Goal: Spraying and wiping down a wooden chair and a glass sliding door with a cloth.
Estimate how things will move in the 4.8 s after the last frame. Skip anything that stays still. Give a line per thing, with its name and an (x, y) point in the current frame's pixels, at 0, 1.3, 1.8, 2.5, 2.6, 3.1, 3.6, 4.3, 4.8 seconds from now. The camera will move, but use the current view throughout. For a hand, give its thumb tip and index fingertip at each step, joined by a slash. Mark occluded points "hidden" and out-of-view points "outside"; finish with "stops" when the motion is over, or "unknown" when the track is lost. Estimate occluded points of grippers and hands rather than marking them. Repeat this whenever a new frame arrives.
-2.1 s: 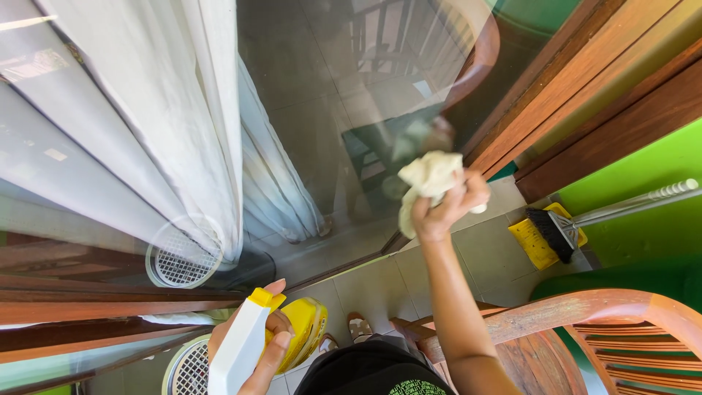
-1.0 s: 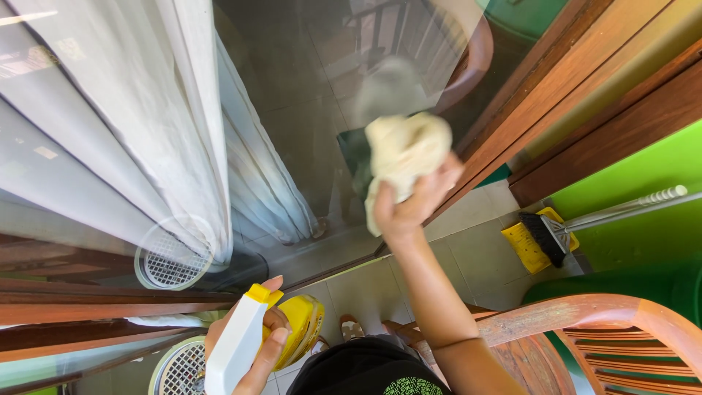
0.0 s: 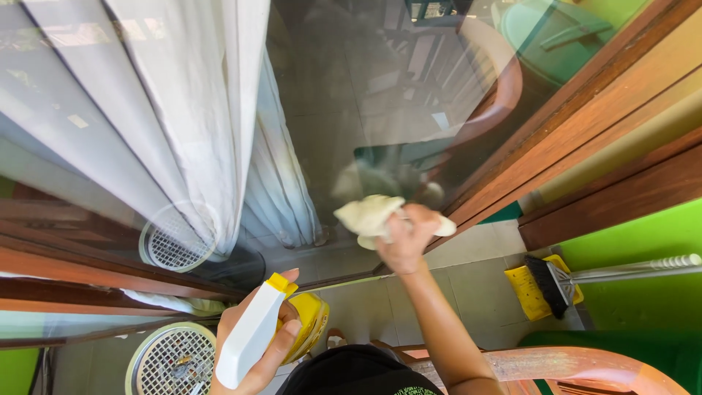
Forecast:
cream cleaning cloth: (373, 216) (341, 174) (465, 145) (508, 149) (501, 133) (450, 200) (407, 168) (395, 152) (317, 222)
yellow spray bottle with white trigger head: (270, 324) (263, 325) (251, 327) (254, 314) (258, 313) (274, 296) (261, 300) (225, 320) (227, 317)
left hand: (291, 331)/(296, 280) (289, 325)/(292, 274) (278, 331)/(285, 277) (280, 316)/(289, 265) (287, 314)/(295, 265) (304, 292)/(308, 252) (286, 293)/(283, 246) (251, 311)/(240, 262) (251, 313)/(243, 262)
right hand: (380, 228)/(387, 210) (345, 182)/(350, 173) (449, 169)/(483, 142) (491, 158)/(531, 148) (467, 152)/(519, 132) (444, 209)/(468, 190) (388, 189)/(423, 167) (391, 171)/(415, 144) (320, 222)/(340, 236)

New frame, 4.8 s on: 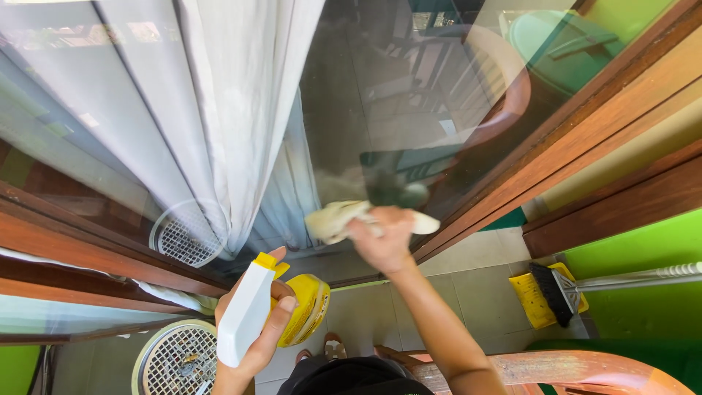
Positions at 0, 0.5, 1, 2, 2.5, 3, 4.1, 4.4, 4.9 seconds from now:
cream cleaning cloth: (346, 221) (393, 159) (474, 178) (513, 123) (441, 186) (345, 156) (360, 210) (382, 134) (335, 217)
yellow spray bottle with white trigger head: (265, 308) (271, 306) (276, 307) (286, 306) (281, 309) (286, 312) (244, 319) (246, 317) (237, 322)
left hand: (287, 305)/(281, 256) (294, 300)/(285, 253) (300, 302)/(291, 255) (310, 300)/(303, 256) (304, 305)/(301, 259) (309, 308)/(309, 264) (267, 314)/(263, 267) (268, 313)/(263, 265) (261, 317)/(255, 269)
right hand: (349, 221)/(367, 235) (390, 172)/(404, 152) (470, 187)/(494, 171) (477, 149)/(535, 122) (437, 204)/(463, 188) (355, 172)/(359, 150) (374, 210)/(386, 213) (376, 162)/(402, 122) (343, 217)/(359, 227)

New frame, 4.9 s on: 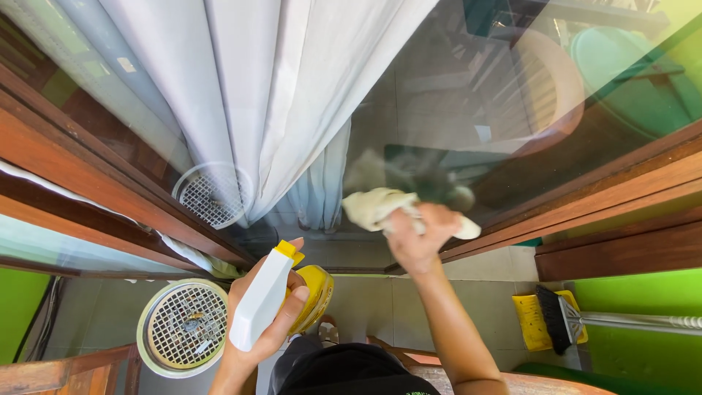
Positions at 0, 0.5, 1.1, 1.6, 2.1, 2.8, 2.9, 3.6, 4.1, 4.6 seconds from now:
cream cleaning cloth: (384, 208) (341, 148) (510, 160) (318, 191) (548, 134) (430, 209) (481, 190) (509, 197) (412, 208) (586, 162)
right hand: (393, 210)/(407, 223) (351, 158)/(353, 147) (497, 171)/(537, 154) (328, 193)/(323, 188) (509, 160)/(566, 137) (428, 223)/(448, 206) (477, 203)/(506, 178) (494, 208)/(536, 199) (411, 223)/(431, 208) (538, 171)/(607, 166)

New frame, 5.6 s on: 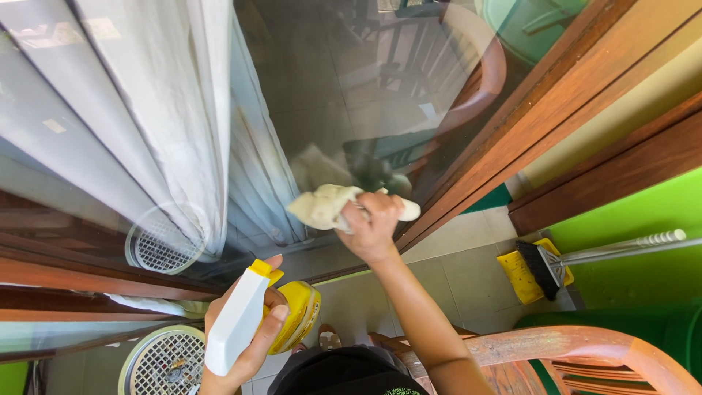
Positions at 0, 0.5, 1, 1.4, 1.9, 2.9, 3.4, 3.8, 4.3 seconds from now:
cream cleaning cloth: (332, 206) (324, 150) (384, 180) (267, 183) (399, 151) (241, 143) (323, 213) (306, 139) (336, 214)
yellow spray bottle with white trigger head: (257, 317) (251, 322) (234, 327) (237, 329) (228, 330) (210, 340) (201, 343) (212, 337) (214, 334)
left hand: (280, 315)/(279, 266) (277, 316)/(270, 268) (261, 320)/(255, 273) (265, 320)/(257, 275) (258, 320)/(248, 275) (239, 330)/(229, 282) (227, 334)/(217, 285) (239, 330)/(232, 280) (242, 328)/(235, 278)
right hand: (339, 204)/(343, 200) (328, 178)/(342, 146) (392, 188)/(401, 168) (275, 189)/(275, 179) (397, 160)/(406, 145) (250, 156)/(246, 138) (334, 218)/(329, 207) (309, 168)/(313, 132) (348, 224)/(343, 214)

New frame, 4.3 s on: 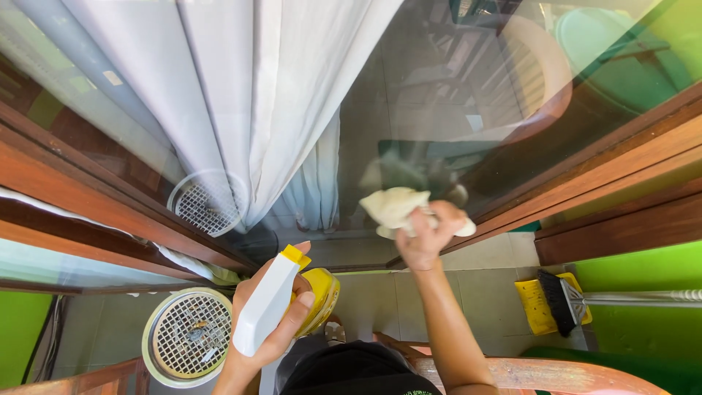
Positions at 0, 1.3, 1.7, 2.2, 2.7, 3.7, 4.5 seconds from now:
cream cleaning cloth: (398, 210) (275, 163) (331, 181) (247, 194) (396, 155) (341, 177) (405, 172)
yellow spray bottle with white trigger head: (283, 301) (277, 303) (266, 304) (265, 308) (271, 308) (287, 311) (292, 297)
left hand: (308, 301)/(309, 252) (300, 301)/(302, 252) (288, 302)/(289, 253) (289, 305)/(289, 257) (294, 307)/(294, 258) (310, 310)/(311, 276) (313, 299)/(311, 249)
right hand: (406, 221)/(408, 210) (275, 164)/(276, 147) (341, 180)/(339, 171) (244, 193)/(232, 185) (390, 165)/(413, 147) (344, 189)/(353, 180) (393, 182)/(399, 180)

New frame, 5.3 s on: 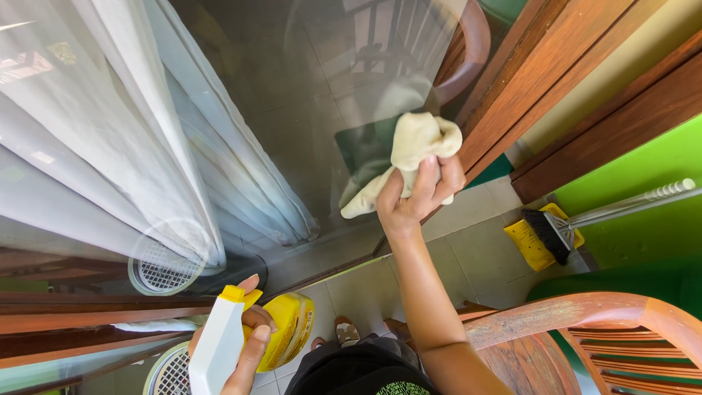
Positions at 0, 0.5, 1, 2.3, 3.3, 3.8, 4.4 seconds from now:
cream cleaning cloth: (415, 151) (423, 156) (327, 217) (383, 128) (284, 169) (339, 208) (241, 215)
yellow spray bottle with white trigger head: (241, 338) (242, 336) (246, 332) (235, 339) (221, 346) (214, 346) (220, 346)
left hand: (264, 332)/(251, 283) (267, 331)/(251, 284) (271, 330)/(259, 281) (261, 329)/(251, 293) (248, 337)/(239, 290) (242, 338)/(232, 290) (246, 339)/(238, 290)
right hand: (407, 167)/(424, 156) (409, 165)/(447, 148) (318, 222)/(321, 224) (373, 160)/(391, 138) (291, 190)/(278, 182) (343, 210)/(342, 216) (242, 225)/(228, 222)

